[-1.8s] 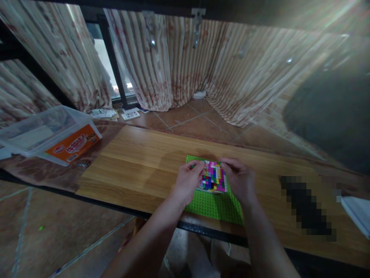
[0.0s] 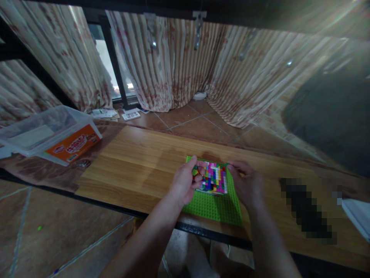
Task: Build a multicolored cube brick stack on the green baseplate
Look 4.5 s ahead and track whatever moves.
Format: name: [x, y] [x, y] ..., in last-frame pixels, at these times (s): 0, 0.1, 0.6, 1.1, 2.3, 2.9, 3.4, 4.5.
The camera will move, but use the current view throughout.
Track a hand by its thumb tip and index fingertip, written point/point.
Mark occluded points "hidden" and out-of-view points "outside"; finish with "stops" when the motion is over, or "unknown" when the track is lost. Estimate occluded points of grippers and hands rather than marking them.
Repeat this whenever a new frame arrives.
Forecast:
handful of small colorful bricks: [196, 171] [196, 172] [195, 172] [197, 172] [201, 180] [201, 181] [198, 181] [198, 181]
right hand: [229, 166]/[226, 164] [227, 166]/[223, 165] [222, 167]/[218, 166] [221, 167]/[217, 166] [203, 171]/[198, 166] [202, 170]/[196, 170] [199, 171]/[192, 169] [199, 172]/[196, 171]

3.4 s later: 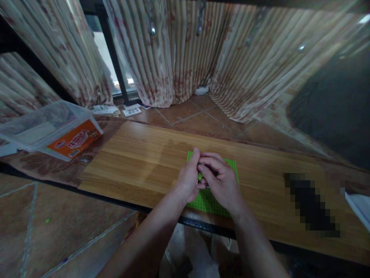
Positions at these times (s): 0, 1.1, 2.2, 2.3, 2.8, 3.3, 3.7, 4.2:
small dark green brick: hidden hidden [216, 160] [215, 161] [223, 158] [230, 157] [223, 160] [222, 160]
left hand: [199, 147]/[206, 165] [199, 149]/[206, 165] [213, 155]/[211, 170] [214, 156]/[209, 171] [209, 155]/[210, 168] [205, 151]/[206, 159] stops
right hand: [201, 166]/[194, 163] [201, 167]/[197, 166] [214, 166]/[211, 160] [214, 166]/[210, 160] [223, 161]/[218, 159] [230, 157]/[228, 158] [224, 162]/[224, 161] [223, 162]/[221, 161]

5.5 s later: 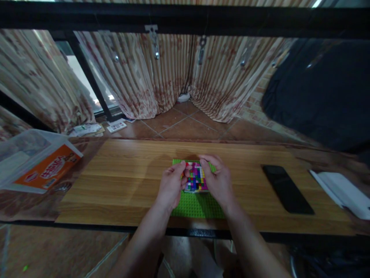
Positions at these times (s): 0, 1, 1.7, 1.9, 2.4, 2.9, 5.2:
small red brick: hidden hidden [195, 166] [213, 157] [219, 159] [215, 161] [210, 163]
right hand: [201, 162]/[196, 158] [195, 169]/[190, 167] [199, 168]/[195, 167] [213, 160]/[212, 159] [218, 160]/[217, 161] [215, 162]/[214, 161] [208, 165]/[208, 163]

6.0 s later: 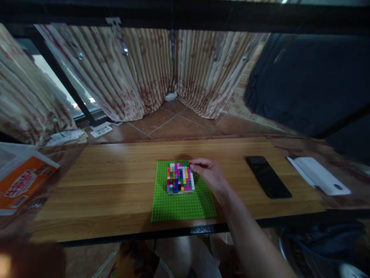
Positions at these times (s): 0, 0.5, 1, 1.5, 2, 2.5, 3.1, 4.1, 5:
handful of small colorful bricks: hidden [151, 175] [162, 173] [163, 174] [163, 174] [152, 175] [154, 176] stops
right hand: [189, 165]/[189, 164] [198, 156]/[196, 155] [172, 174]/[165, 171] [170, 173]/[166, 177] [171, 173]/[166, 175] [193, 164]/[192, 160] [193, 167]/[192, 161] [193, 167]/[191, 158] [191, 164]/[192, 160]

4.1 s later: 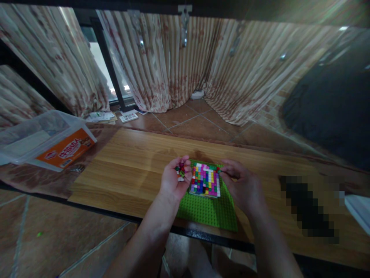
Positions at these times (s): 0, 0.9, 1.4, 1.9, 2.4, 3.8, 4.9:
small white brick: hidden hidden hidden hidden hidden [223, 165] [215, 169]
left hand: [182, 160]/[187, 158] [183, 160]/[187, 158] [183, 159]/[188, 158] [182, 159]/[187, 157] [179, 152]/[193, 152] [177, 153]/[186, 151] [176, 152]/[184, 151]
right hand: [221, 172]/[221, 163] [219, 168]/[219, 164] [217, 167]/[216, 168] [216, 168]/[215, 168] [203, 173]/[200, 169] [226, 161]/[221, 166] [216, 168]/[214, 166]

